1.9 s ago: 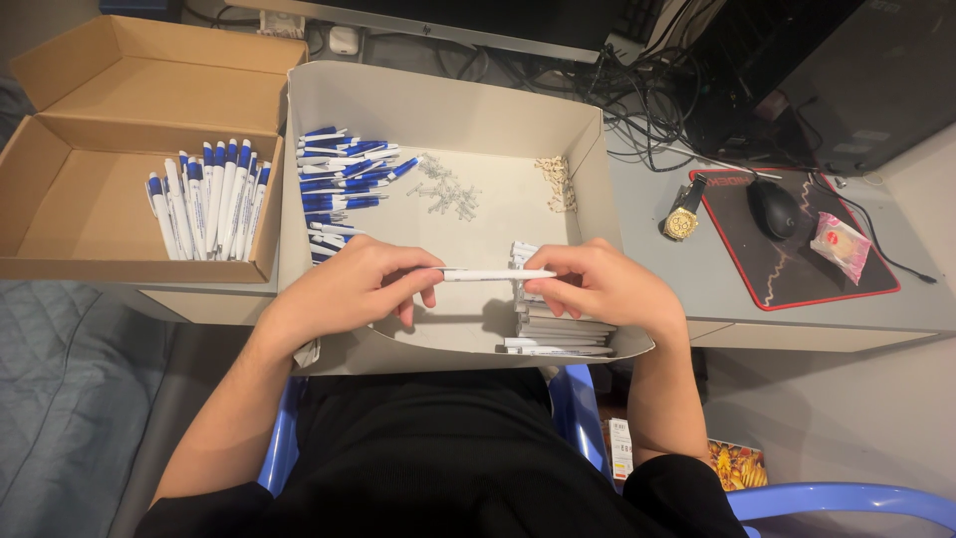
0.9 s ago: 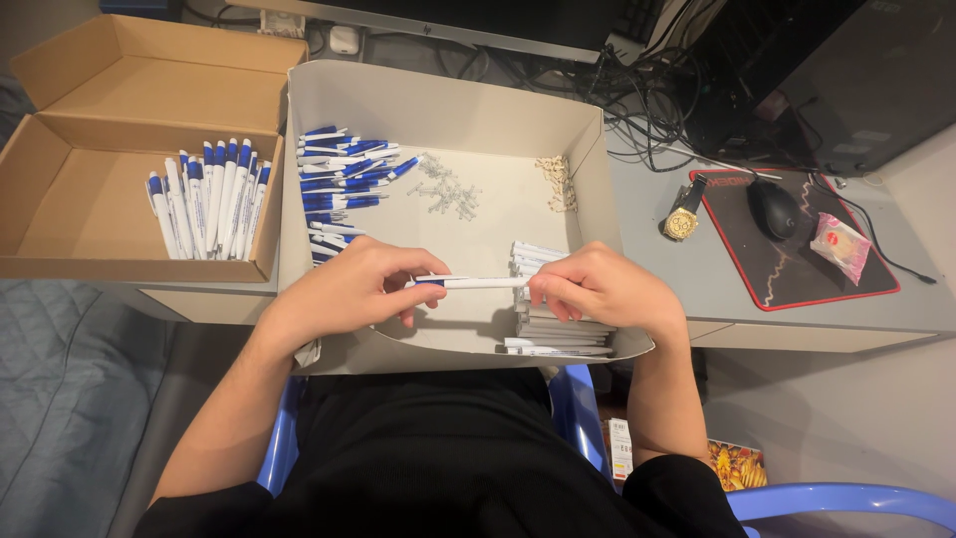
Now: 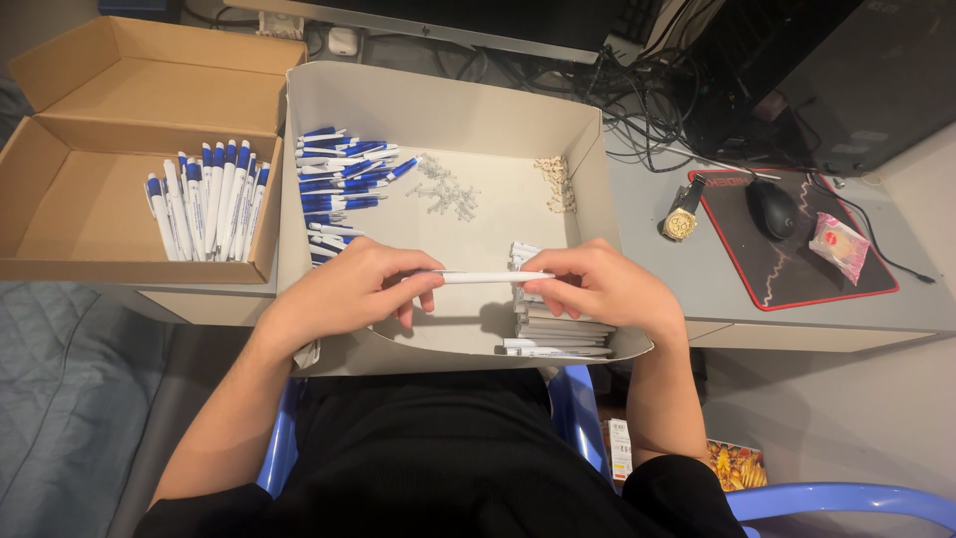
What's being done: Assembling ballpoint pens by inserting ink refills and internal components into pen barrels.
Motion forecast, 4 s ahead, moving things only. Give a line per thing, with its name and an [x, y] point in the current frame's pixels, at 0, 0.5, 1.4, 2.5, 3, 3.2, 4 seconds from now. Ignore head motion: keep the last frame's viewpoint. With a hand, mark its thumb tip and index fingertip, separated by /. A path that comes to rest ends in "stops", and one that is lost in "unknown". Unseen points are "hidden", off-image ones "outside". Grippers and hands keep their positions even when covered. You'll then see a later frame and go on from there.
left hand: [429, 282]/[442, 293] [435, 293]/[449, 295] [436, 302]/[451, 290] [436, 277]/[452, 268] [438, 283]/[449, 264] [437, 285]/[446, 266] [440, 291]/[457, 275]
right hand: [533, 284]/[521, 291] [533, 284]/[531, 307] [537, 277]/[527, 298] [535, 284]/[525, 295] [536, 287]/[538, 305] [532, 288]/[539, 311] [537, 280]/[522, 293]

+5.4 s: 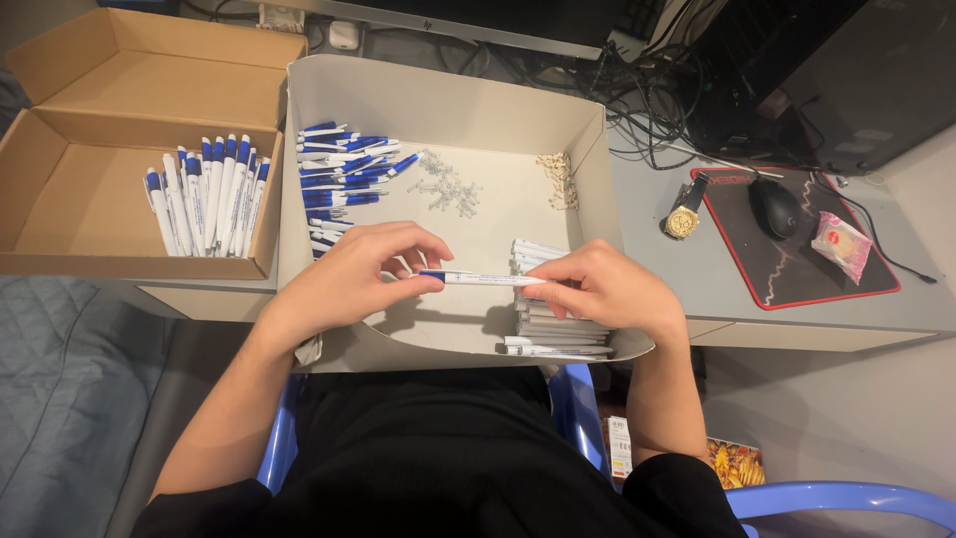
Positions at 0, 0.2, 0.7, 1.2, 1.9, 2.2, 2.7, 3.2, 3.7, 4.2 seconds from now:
white ballpoint pen with blue top: [478, 278] [477, 282] [476, 282] [413, 196] [228, 158] [234, 187] stops
left hand: [441, 287]/[445, 264] [442, 290]/[446, 270] [443, 293]/[447, 273] [364, 202]/[351, 152] [224, 134]/[216, 112] [229, 155]/[228, 142] [223, 137]/[216, 119] [407, 283]/[411, 275] [405, 338]/[406, 333] [393, 338]/[400, 343]
right hand: [533, 291]/[521, 299] [530, 293]/[525, 306] [528, 292]/[540, 313] [540, 289]/[522, 297] [542, 294]/[530, 308] [542, 294]/[529, 309] [543, 294]/[533, 309] [543, 295]/[528, 307] stops

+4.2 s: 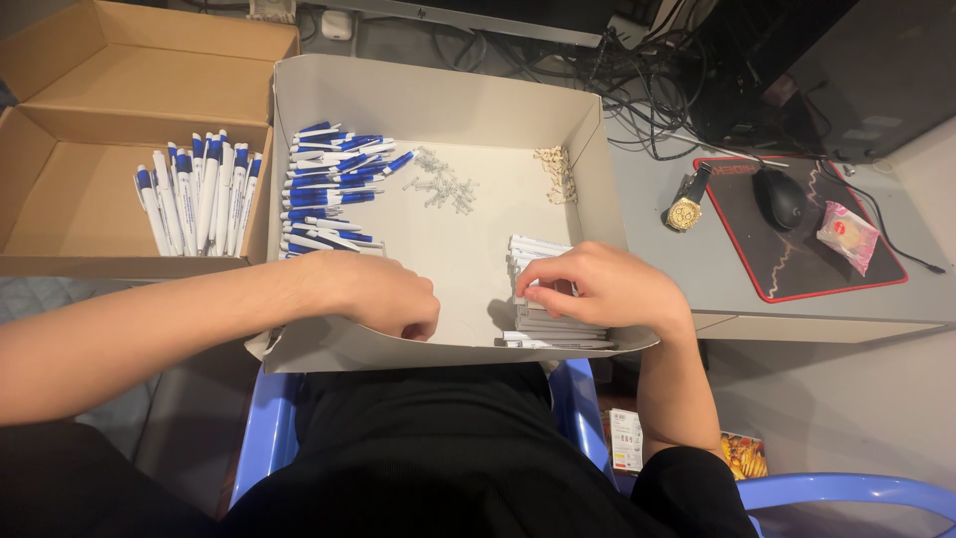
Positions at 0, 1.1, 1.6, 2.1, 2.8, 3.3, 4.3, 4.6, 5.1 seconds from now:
thin white ink refill: hidden [406, 322] [505, 247] [520, 227] [509, 238] [508, 243] [507, 245] [508, 243] [530, 221]
small metal spring: [384, 250] [384, 250] [384, 250] [384, 250] [384, 250] hidden hidden [394, 253] [492, 180]
left hand: [389, 336]/[396, 341] [413, 325]/[422, 324] [505, 218]/[515, 215] [500, 194]/[506, 180] [396, 173]/[391, 173] [378, 256]/[389, 240] [383, 260]/[384, 251] [385, 258]/[388, 253] [491, 183]/[483, 176]
right hand: [536, 292]/[521, 303] [536, 291]/[523, 302] [532, 282]/[512, 279] [541, 262]/[541, 267] [539, 268]/[536, 303] [529, 268]/[552, 308] [531, 271]/[555, 308] [530, 266]/[552, 307] [544, 253]/[506, 229]

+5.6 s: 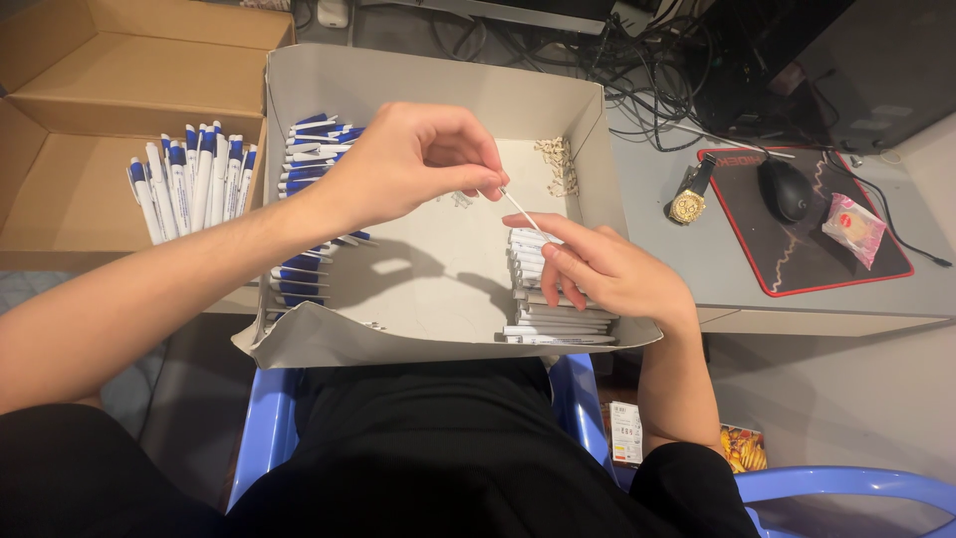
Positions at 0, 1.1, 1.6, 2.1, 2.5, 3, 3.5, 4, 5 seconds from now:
thin white ink refill: [527, 217] [543, 244] [552, 257] [553, 262] [552, 268] [562, 265] [563, 261] [559, 249] [556, 257]
white pen barrel: hidden hidden hidden hidden hidden [531, 229] [533, 198] [501, 212] [491, 266]
small metal spring: [503, 190] [532, 235] [521, 256] [523, 262] [519, 269] [527, 264] [528, 258] [526, 245] hidden
left hand: [502, 182]/[495, 178] [535, 242]/[542, 237] [485, 209]/[503, 186] [491, 238]/[508, 231] [497, 236]/[514, 230] [503, 226]/[518, 218] [508, 189]/[526, 177] [493, 222]/[508, 215] [514, 273]/[525, 270]
right hand: [544, 248]/[504, 225] [555, 245]/[531, 266] [552, 256]/[533, 262] [548, 263]/[536, 269] [545, 269]/[538, 275] [547, 266]/[545, 274] [549, 261]/[546, 269] [554, 251]/[540, 256] [546, 259]/[529, 256]

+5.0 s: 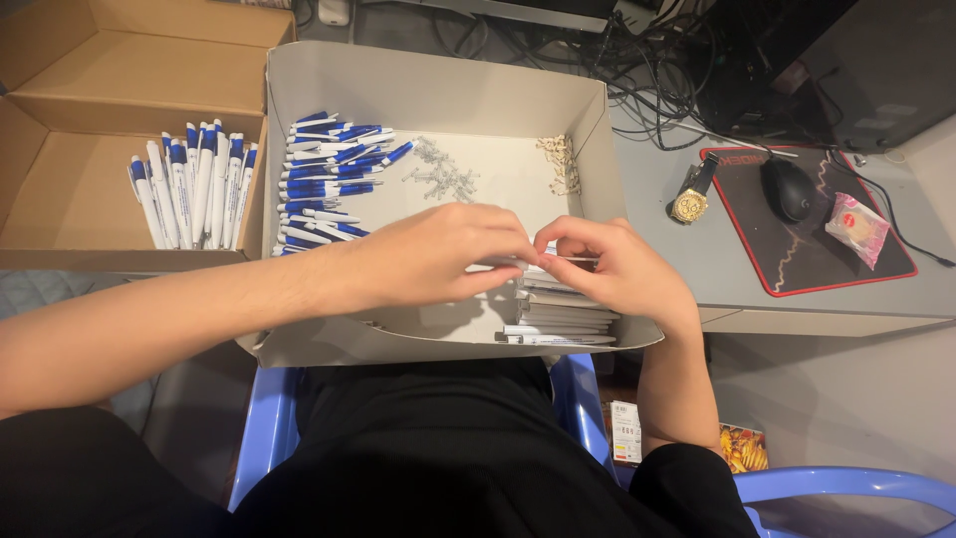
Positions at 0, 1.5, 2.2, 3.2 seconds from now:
thin white ink refill: [559, 257] [540, 234] hidden hidden
white pen barrel: [493, 266] [477, 244] [466, 252] [458, 279]
left hand: [516, 273]/[527, 270] [493, 246]/[505, 224] [486, 247]/[495, 244] [468, 261]/[461, 268]
right hand: [548, 259]/[531, 256] [513, 231]/[513, 213] [537, 155]/[533, 151] [561, 192]/[566, 180]

